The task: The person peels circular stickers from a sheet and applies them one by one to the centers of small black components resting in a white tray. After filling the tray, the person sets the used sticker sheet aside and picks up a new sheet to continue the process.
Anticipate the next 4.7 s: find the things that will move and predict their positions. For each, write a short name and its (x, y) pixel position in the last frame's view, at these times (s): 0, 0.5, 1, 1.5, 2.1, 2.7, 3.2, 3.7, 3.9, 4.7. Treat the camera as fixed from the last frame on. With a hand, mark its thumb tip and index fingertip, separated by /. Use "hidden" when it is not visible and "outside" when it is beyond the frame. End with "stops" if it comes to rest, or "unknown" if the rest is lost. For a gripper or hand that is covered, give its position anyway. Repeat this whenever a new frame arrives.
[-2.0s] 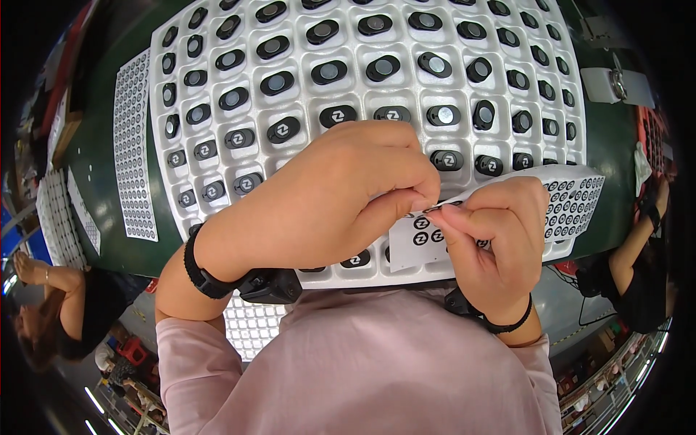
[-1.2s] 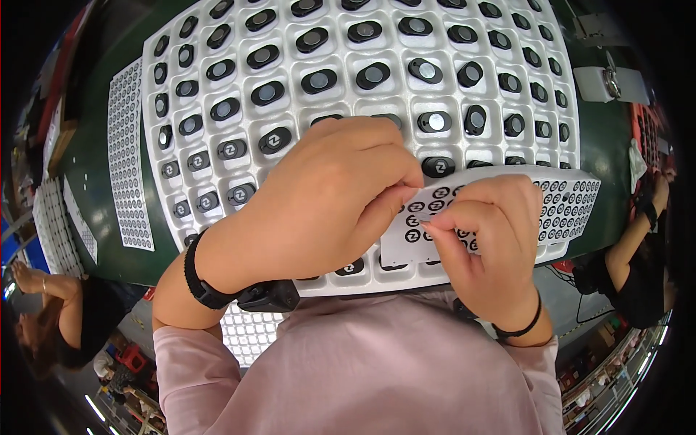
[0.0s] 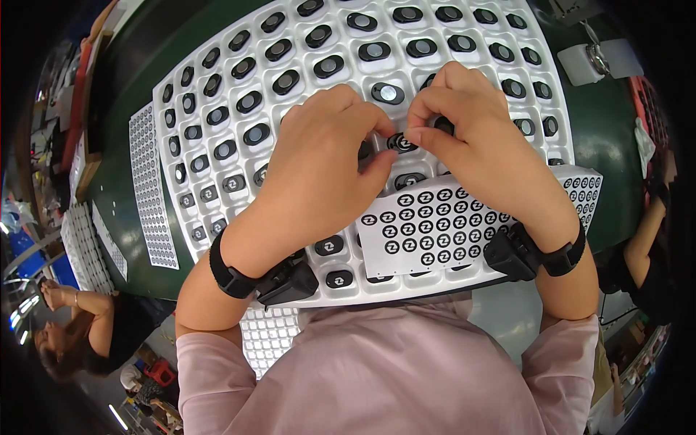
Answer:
left hand: (384, 156)/(379, 139) (379, 153)/(379, 135) (379, 153)/(381, 135) (380, 152)/(379, 135) (382, 198)/(390, 175) (385, 207)/(393, 194) (390, 209)/(396, 203) (387, 201)/(387, 196) (389, 202)/(387, 195) (390, 194)/(386, 186)
right hand: (422, 132)/(428, 128) (422, 135)/(429, 130) (424, 136)/(431, 130) (424, 132)/(433, 129) (454, 170)/(458, 156) (427, 207)/(435, 193) (427, 212)/(437, 200) (429, 210)/(436, 199) (432, 208)/(436, 198) (433, 201)/(439, 196)

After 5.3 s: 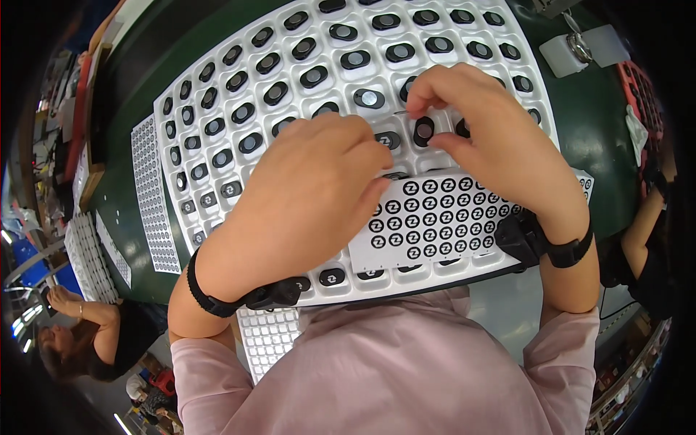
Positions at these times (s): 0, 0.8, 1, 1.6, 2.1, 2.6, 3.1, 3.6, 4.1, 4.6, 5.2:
round black logo sticker: (403, 112) (437, 117) (432, 129) (428, 135) stops
left hand: (370, 186)/(383, 164) (399, 153)/(405, 130) (402, 147)/(407, 126) (398, 147)/(403, 129) (399, 147)/(401, 131) (401, 146)/(403, 130) (392, 142)/(406, 123) (394, 166)/(429, 141) (389, 156)/(406, 136) (388, 189)/(394, 176) (406, 208)/(413, 199)
right hand: (443, 135)/(427, 105) (457, 124)/(459, 106) (449, 129)/(454, 119) (441, 132)/(447, 124) (440, 133)/(447, 125) (443, 131)/(450, 125) (444, 122)/(452, 110) (443, 120)/(452, 109) (443, 120)/(451, 112) (489, 172)/(499, 155) (444, 208)/(460, 190)

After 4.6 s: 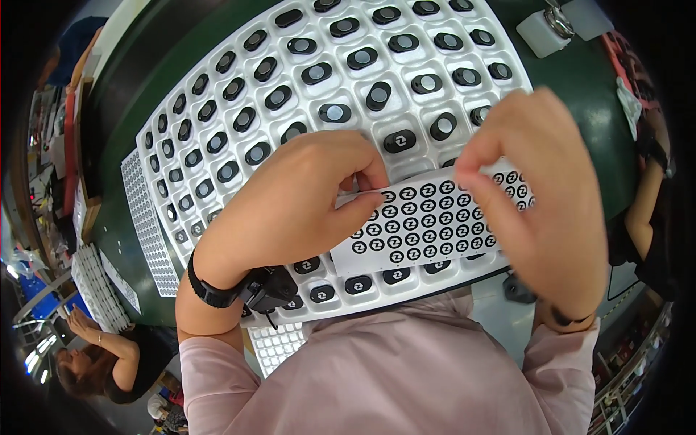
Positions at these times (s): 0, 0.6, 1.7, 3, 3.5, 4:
white sheet of round black stickers: (446, 216) (466, 217) (471, 222) (466, 214) stops
round black logo sticker: hidden (418, 211) (429, 213) (490, 115) (427, 112) (454, 110)
left hand: (369, 204)/(373, 190) (387, 223)/(393, 214) (404, 214)/(402, 205) (393, 194)/(390, 176) (408, 189)/(418, 159) (422, 141)/(424, 125)
right hand: (470, 180)/(478, 162) (429, 217)/(442, 200) (433, 220)/(435, 211) (511, 151)/(509, 120) (453, 141)/(438, 106) (474, 120)/(475, 103)

